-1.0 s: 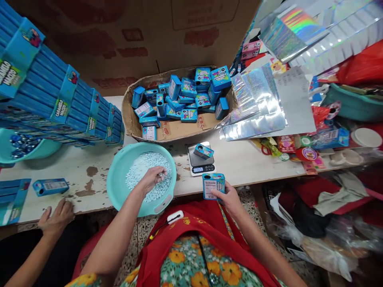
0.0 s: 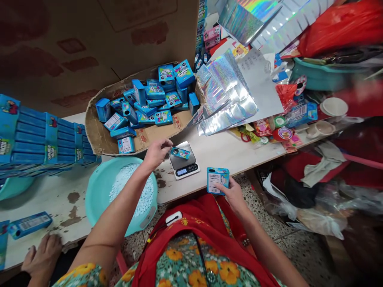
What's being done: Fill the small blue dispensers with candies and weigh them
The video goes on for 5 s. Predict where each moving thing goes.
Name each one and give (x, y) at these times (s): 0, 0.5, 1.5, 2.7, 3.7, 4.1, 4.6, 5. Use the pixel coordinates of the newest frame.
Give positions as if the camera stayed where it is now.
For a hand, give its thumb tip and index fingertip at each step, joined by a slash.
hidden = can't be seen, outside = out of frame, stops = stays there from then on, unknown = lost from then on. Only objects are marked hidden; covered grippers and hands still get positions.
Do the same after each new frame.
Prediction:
small blue candy dispenser: (180, 154) (180, 154) (49, 210) (32, 231) hidden hidden hidden hidden
small blue candy dispenser: (218, 180) (218, 183) (196, 184) (144, 225) (147, 220) (128, 201) (120, 207) (118, 203)
left hand: (171, 148)/(174, 146) (163, 155)/(167, 153) (54, 211)/(34, 214) (140, 191)/(141, 185) (135, 198)/(138, 198) (101, 196)/(107, 199) (81, 202)/(90, 202) (80, 198)/(91, 203)
right hand: (216, 184)/(217, 178) (214, 187)/(217, 180) (195, 184)/(200, 177) (142, 224)/(144, 218) (146, 218)/(147, 209) (124, 211)/(129, 197) (120, 211)/(116, 203) (117, 211)/(116, 201)

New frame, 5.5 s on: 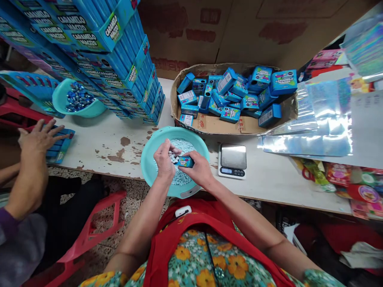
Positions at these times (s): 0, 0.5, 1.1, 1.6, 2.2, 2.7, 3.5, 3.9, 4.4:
small blue candy dispenser: (183, 161) (189, 160) (200, 154) (189, 163) (182, 164) (186, 161) (187, 161) (190, 161) (237, 153)
left hand: (167, 140)/(172, 148) (159, 143)/(166, 146) (190, 183)/(187, 182) (172, 157)/(170, 161) (164, 142)/(167, 149) (166, 139)/(171, 149) (171, 139)/(176, 149) (166, 137)/(171, 147) (188, 133)/(186, 127)
right hand: (181, 167)/(182, 159) (187, 165)/(191, 157) (197, 156)/(203, 151) (186, 167)/(190, 160) (179, 169)/(182, 161) (182, 167)/(185, 159) (185, 166)/(188, 157) (189, 168)/(191, 158) (241, 154)/(244, 148)

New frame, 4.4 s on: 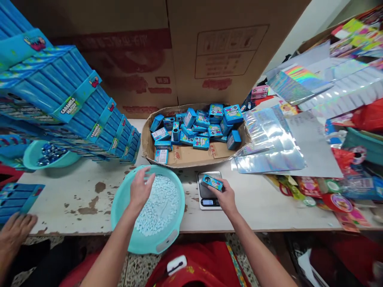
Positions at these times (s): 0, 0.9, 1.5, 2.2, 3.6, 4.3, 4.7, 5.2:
small blue candy dispenser: (163, 145) (160, 164) (255, 198) (250, 193) stops
turquoise basin of pale candies: (148, 208) (148, 208) (148, 208) (151, 220) (147, 215) (148, 205) stops
left hand: (154, 175)/(153, 168) (153, 168)/(155, 165) (141, 212)/(141, 206) (127, 243)/(124, 237) (127, 240)/(125, 236) (130, 226)/(121, 218) (167, 218)/(167, 213) (156, 205)/(156, 211)
right hand: (211, 186)/(214, 178) (204, 210)/(208, 194) (247, 202)/(261, 203) (180, 204)/(183, 203) (174, 200)/(179, 193) (191, 219)/(193, 213) (218, 217)/(219, 212) (227, 184)/(223, 180)

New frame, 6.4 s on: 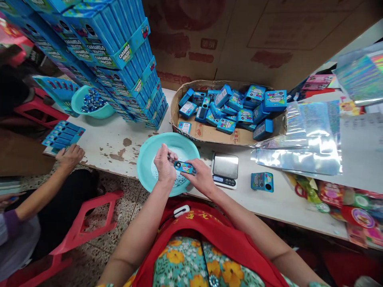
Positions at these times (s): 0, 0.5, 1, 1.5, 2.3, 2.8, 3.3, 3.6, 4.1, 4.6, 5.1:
small blue candy dispenser: (184, 167) (225, 160) (230, 164) (230, 164) (230, 164) (230, 164) (230, 164) (232, 164) (142, 140) (118, 146) (116, 147)
small blue candy dispenser: (262, 182) (262, 182) (262, 182) (262, 182) (262, 182) (262, 182) (262, 182) (262, 182) (267, 188) (234, 186) (196, 184)
left hand: (165, 144)/(169, 155) (178, 169)/(175, 167) (170, 173)/(169, 170) (170, 173)/(170, 173) (170, 174)/(170, 174) (171, 174)/(170, 175) (182, 167)/(179, 158) (228, 167)/(236, 157) (145, 145)/(136, 137) (124, 146)/(114, 143) (184, 180)/(185, 178)
right hand: (181, 173)/(184, 165) (223, 163)/(228, 157) (245, 175)/(250, 168) (252, 203)/(252, 201) (245, 205)/(245, 203) (246, 207)/(246, 205) (266, 209)/(270, 204) (288, 194)/(283, 179) (268, 192)/(273, 186) unknown

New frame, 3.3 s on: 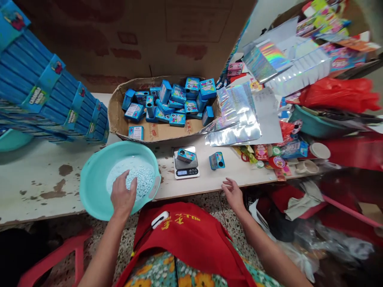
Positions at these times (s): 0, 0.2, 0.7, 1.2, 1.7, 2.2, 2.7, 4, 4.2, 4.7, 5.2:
small blue candy dispenser: (186, 156) (187, 156) (65, 168) (38, 184) (22, 190) (22, 190) hidden hidden hidden hidden hidden
small blue candy dispenser: (217, 160) (217, 160) (221, 166) (194, 176) (155, 190) (157, 188) (155, 185) (129, 181) (129, 181) (125, 180) (138, 168)
left hand: (135, 178)/(130, 170) (182, 161)/(186, 149) (73, 172)/(56, 165) (52, 181)/(33, 182) (147, 189)/(148, 186) (142, 186)/(136, 182) unknown
right hand: (223, 184)/(226, 178) (233, 166)/(227, 155) (222, 169)/(225, 162) unknown

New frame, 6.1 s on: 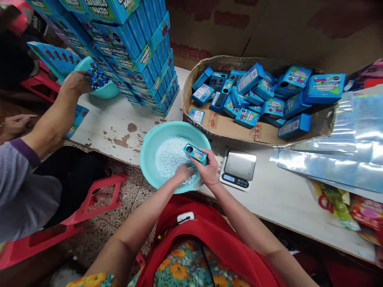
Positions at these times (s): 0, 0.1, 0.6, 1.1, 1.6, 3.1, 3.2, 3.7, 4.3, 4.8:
small blue candy dispenser: (195, 154) (198, 155) (182, 166) (182, 161) (182, 163) (250, 164) stops
left hand: (197, 170)/(194, 170) (191, 167)/(189, 167) (159, 144)/(162, 150) (160, 140)/(163, 145) (160, 141)/(164, 146) (191, 173)/(190, 174) (185, 168)/(186, 167) (177, 168)/(176, 163) (200, 168)/(197, 173) (184, 154)/(184, 155)
right hand: (194, 159)/(199, 151) (195, 158)/(200, 151) (180, 170)/(181, 162) (180, 168)/(180, 160) (179, 168)/(180, 158) (250, 167)/(259, 163) (252, 167)/(262, 162) (211, 179)/(214, 179) (201, 180)/(202, 184) (261, 126)/(263, 126)

